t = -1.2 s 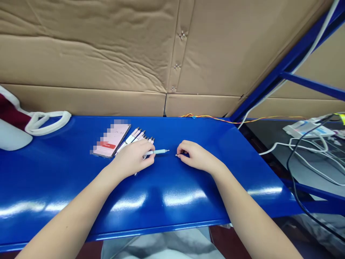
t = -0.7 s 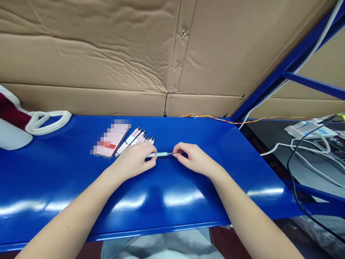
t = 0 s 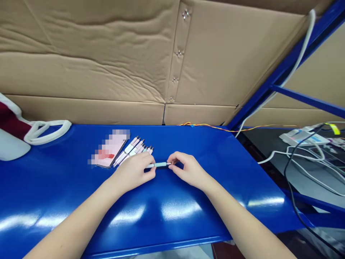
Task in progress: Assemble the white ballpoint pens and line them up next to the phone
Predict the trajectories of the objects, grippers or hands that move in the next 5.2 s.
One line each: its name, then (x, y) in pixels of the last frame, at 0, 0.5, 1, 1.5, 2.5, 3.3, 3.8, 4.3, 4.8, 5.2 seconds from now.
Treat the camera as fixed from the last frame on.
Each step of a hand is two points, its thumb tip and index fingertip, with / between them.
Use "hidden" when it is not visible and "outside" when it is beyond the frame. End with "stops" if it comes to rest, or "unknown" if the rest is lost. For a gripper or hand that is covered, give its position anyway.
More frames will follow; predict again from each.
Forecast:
white and light blue ballpoint pen: (155, 165) (158, 165) (159, 164) (158, 164) (167, 157) (211, 150) (215, 158) stops
white and pink ballpoint pen: hidden hidden hidden hidden hidden (146, 160) (157, 161) (157, 167) (156, 168) (155, 165)
left hand: (153, 167)/(154, 167) (155, 167)/(157, 168) (155, 166)/(158, 168) (155, 166)/(158, 166) (156, 163)/(154, 163) (149, 160)/(144, 162) (154, 163)/(150, 163) (153, 170)/(153, 164) (152, 172)/(152, 170) (152, 168)/(153, 166)
right hand: (171, 164)/(169, 164) (169, 160)/(172, 167) (169, 164)/(170, 163) (170, 160)/(171, 167) (178, 151)/(179, 158) (206, 147)/(209, 149) (173, 149)/(172, 152) (168, 159)/(170, 170) (167, 165)/(169, 172) (166, 166)/(166, 164)

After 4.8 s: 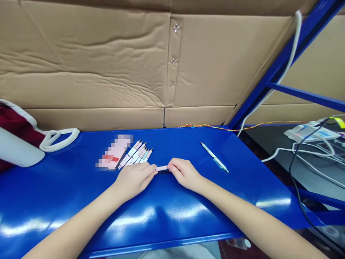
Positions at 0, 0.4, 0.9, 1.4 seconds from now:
right hand: (168, 165)/(170, 173) (168, 167)/(167, 165) (168, 165)/(168, 169) (168, 168)/(168, 169)

